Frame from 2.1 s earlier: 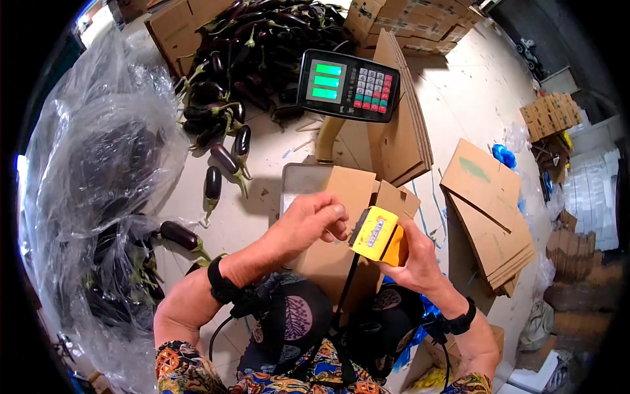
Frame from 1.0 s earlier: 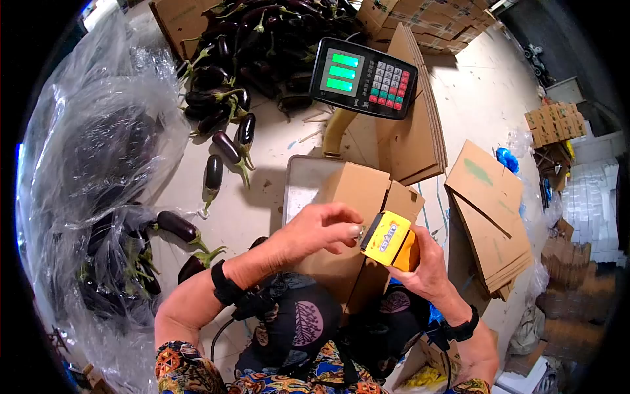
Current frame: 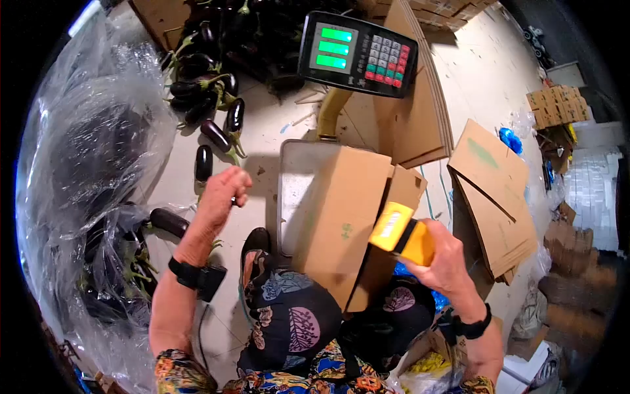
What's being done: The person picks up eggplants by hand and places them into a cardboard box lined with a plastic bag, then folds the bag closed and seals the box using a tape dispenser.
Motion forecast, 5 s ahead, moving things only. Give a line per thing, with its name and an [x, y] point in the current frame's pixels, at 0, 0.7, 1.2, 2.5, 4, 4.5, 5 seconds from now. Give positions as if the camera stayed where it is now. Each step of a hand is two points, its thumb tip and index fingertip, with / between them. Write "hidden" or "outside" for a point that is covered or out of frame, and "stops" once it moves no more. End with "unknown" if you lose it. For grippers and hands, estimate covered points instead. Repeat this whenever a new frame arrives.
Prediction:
yellow tape dispenser: [402, 235] [412, 248] [407, 242] [447, 254] [392, 239] stops
left hand: [245, 175]/[245, 183] [311, 218]/[321, 202] [315, 216]/[319, 199] [327, 209]/[332, 180] [263, 189]/[261, 197] [286, 198]/[282, 201] [304, 212]/[303, 206]
right hand: [403, 257]/[420, 224] [400, 279]/[421, 236] [396, 272]/[416, 227] [428, 277]/[425, 261] [399, 263]/[412, 222] [396, 261]/[407, 224] [401, 262]/[407, 224]

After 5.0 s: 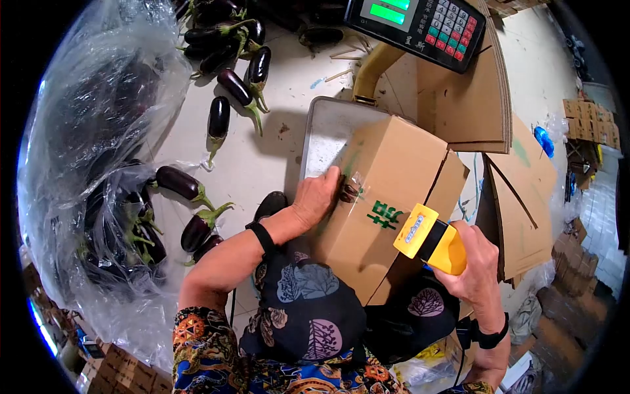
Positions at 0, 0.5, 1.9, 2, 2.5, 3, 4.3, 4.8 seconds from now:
yellow tape dispenser: [431, 239] [433, 242] [433, 241] [433, 242] [446, 248] [436, 243] [349, 200] [424, 241]
cardboard box with green print: [386, 205] [386, 204] [403, 226] [405, 217] [408, 221] [417, 222] [347, 195] [351, 195]
left hand: [332, 182]/[331, 176] [346, 162]/[343, 163] [447, 167]/[458, 139] [460, 187]/[476, 159] [447, 166]/[448, 162] [442, 141]/[452, 130] [316, 148]/[313, 125] [319, 143]/[314, 126]
right hand: [437, 264]/[455, 224] [438, 262]/[457, 226] [440, 264]/[462, 230] [439, 266]/[462, 231] [452, 272]/[472, 239] [437, 257]/[451, 235] [366, 231]/[385, 195] [424, 255]/[440, 236]

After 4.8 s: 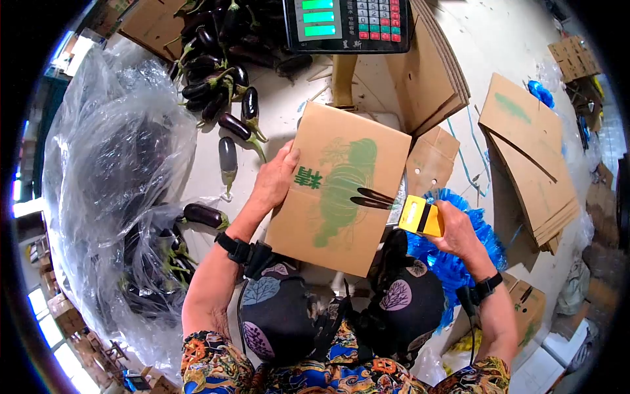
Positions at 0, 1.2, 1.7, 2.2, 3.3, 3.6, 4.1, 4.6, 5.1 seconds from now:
yellow tape dispenser: [421, 217] [328, 167] [408, 201] [430, 227] [472, 177] [519, 172] [551, 153] [517, 194] [507, 178]
cardboard box with green print: [339, 189] [341, 178] [333, 177] [330, 178] [325, 169] [322, 163] stops
left hand: [295, 151]/[293, 140] [307, 142]/[313, 128] [297, 138]/[297, 136] [291, 134]/[288, 141] [292, 134]/[289, 122] [338, 160]/[337, 129] outside [479, 391]/outside [488, 371]/[478, 377]
right hand: [426, 231]/[436, 209] [353, 189]/[366, 158] [415, 223]/[432, 198] [432, 238]/[441, 219] [468, 198]/[482, 185] [508, 193]/[528, 179] [534, 185]/[561, 162] [497, 232]/[535, 196] [491, 217]/[529, 179]

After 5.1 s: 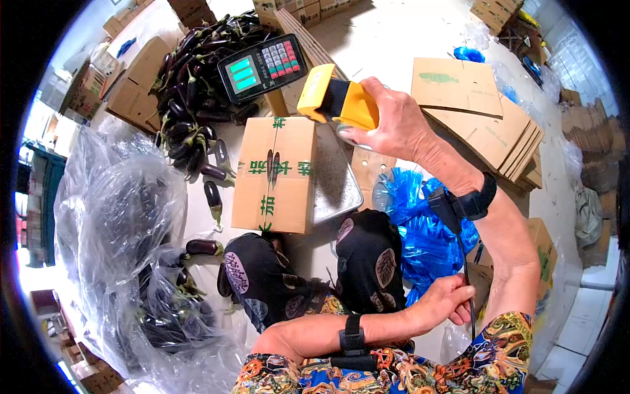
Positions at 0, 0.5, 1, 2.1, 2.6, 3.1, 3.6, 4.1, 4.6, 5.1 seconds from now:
yellow tape dispenser: [340, 100] [318, 104] [355, 120] [384, 139] [345, 154] [393, 153] [341, 146] [301, 137] [284, 149] [284, 156]
cardboard box with green print: [276, 174] [276, 174] [276, 174] [342, 189] [320, 213] [317, 182] [322, 190] stops
left hand: [475, 285]/[472, 300] [466, 262]/[464, 276] [285, 252]/[300, 235] [329, 196]/[337, 165] [270, 212]/[285, 218] [259, 149]/[258, 152] [270, 133]/[269, 126] [260, 133]/[282, 142] [259, 147]/[269, 153] [205, 172]/[209, 176]
right hand: [348, 129]/[363, 93] [334, 131]/[341, 89] [358, 144]/[372, 112] [379, 134]/[375, 127] [339, 148]/[338, 146] [398, 143]/[381, 141] [339, 168]/[345, 134] [301, 165]/[303, 124] [289, 168]/[290, 134] [293, 177]/[290, 141]

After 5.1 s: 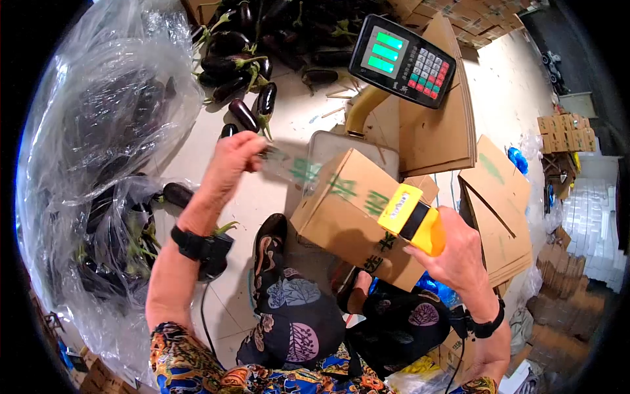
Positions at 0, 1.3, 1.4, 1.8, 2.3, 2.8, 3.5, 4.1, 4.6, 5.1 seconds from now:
yellow tape dispenser: [412, 220] [372, 210] [372, 209] [371, 209] [380, 214] [377, 209] [449, 272] [428, 261] [430, 278] [414, 256]
cardboard box with green print: [360, 217] [360, 217] [360, 217] [360, 217] [360, 217] [355, 219] [389, 228] [410, 236] [418, 238] [417, 236]
left hand: [273, 143]/[274, 151] [291, 174]/[290, 181] [301, 176]/[298, 183] [307, 187]/[299, 182] [317, 169]/[305, 155] [351, 155]/[348, 143] [358, 171]/[359, 155] [364, 164]/[361, 141] stops
right hand: [407, 249]/[433, 214] [376, 230]/[395, 207] [375, 230]/[395, 206] [375, 231]/[393, 206] [381, 234]/[396, 202] [380, 228]/[399, 207] [448, 284]/[464, 265] [423, 270]/[436, 256] [431, 287]/[441, 275] [400, 248]/[401, 241]

